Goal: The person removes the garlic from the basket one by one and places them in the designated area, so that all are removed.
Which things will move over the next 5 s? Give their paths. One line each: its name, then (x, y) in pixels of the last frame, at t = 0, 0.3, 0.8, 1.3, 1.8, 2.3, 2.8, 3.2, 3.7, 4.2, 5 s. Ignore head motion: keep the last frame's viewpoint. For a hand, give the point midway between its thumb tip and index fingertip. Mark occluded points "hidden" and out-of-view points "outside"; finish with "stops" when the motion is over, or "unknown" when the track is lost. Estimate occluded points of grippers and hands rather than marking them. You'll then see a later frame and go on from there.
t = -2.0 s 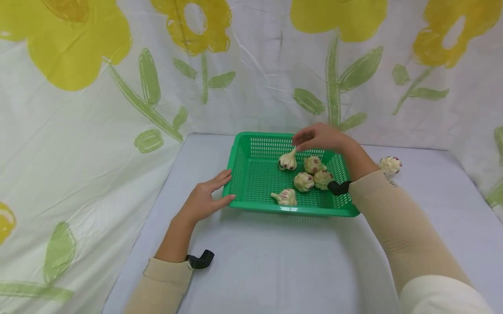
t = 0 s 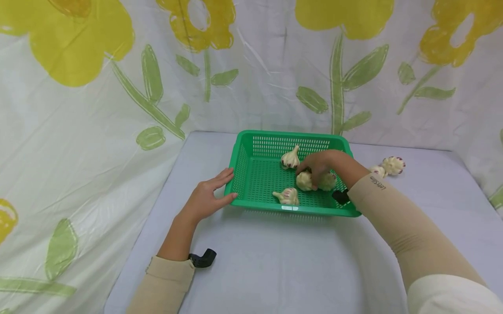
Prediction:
garlic bulb: (305, 181) (305, 181) (299, 179) (294, 173) (292, 165) (294, 155) (303, 142) (322, 134) (357, 134) (388, 148) (402, 166)
right hand: (301, 182) (301, 182) (295, 179) (291, 172) (288, 166) (292, 153) (301, 142) (321, 133) (357, 134) (386, 148) (400, 166)

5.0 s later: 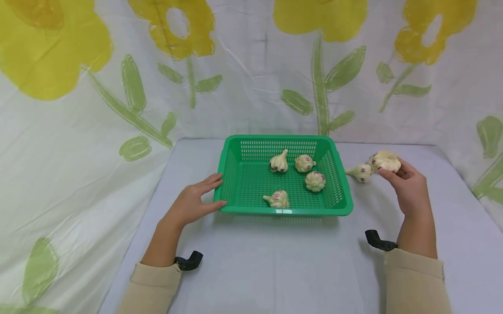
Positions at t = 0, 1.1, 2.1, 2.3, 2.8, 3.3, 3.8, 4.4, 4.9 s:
garlic bulb: (386, 162) (391, 167) (388, 177) (387, 177) (381, 181) stops
right hand: (384, 162) (389, 167) (383, 175) (384, 176) (381, 179) (381, 178) (380, 175) (378, 150) (346, 121)

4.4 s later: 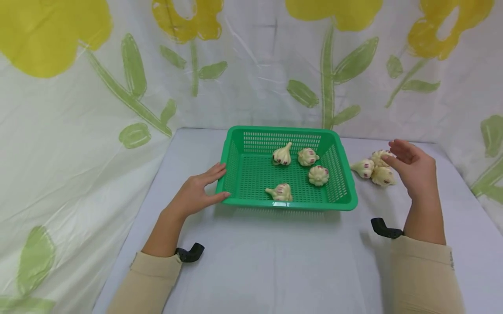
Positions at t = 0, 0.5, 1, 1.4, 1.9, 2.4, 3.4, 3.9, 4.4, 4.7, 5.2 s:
right hand: (385, 146) (356, 115) (312, 117) (296, 124) (294, 138) (297, 149) (297, 158) (297, 160) stops

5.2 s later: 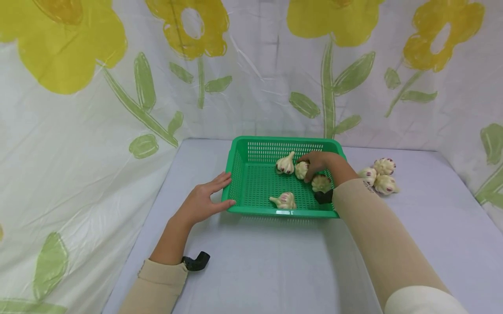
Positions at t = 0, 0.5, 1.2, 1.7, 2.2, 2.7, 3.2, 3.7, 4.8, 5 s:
garlic bulb: (302, 170) (302, 168) (302, 167) (299, 164) (298, 159) (298, 154) (300, 145) (300, 135) (345, 136) (358, 136)
right hand: (297, 170) (297, 169) (297, 168) (293, 165) (292, 160) (293, 154) (295, 145) (296, 134) (341, 135) (353, 136)

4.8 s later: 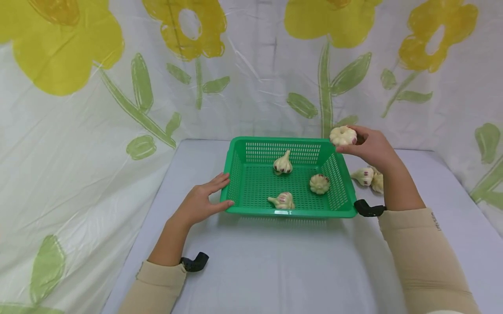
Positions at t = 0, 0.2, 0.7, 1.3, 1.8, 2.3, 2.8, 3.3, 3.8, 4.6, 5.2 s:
garlic bulb: (343, 136) (356, 136) (379, 146) (395, 160) (404, 169) (404, 175) (402, 177) (400, 176) stops
right hand: (339, 135) (351, 136) (373, 144) (391, 157) (402, 164) (401, 171) (400, 175) (398, 175) (398, 175) (400, 158) (373, 124)

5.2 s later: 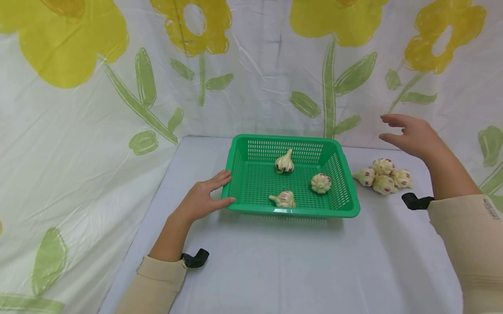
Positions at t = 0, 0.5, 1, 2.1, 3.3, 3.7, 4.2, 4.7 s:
right hand: (376, 125) (333, 127) (296, 140) (278, 160) (283, 169) stops

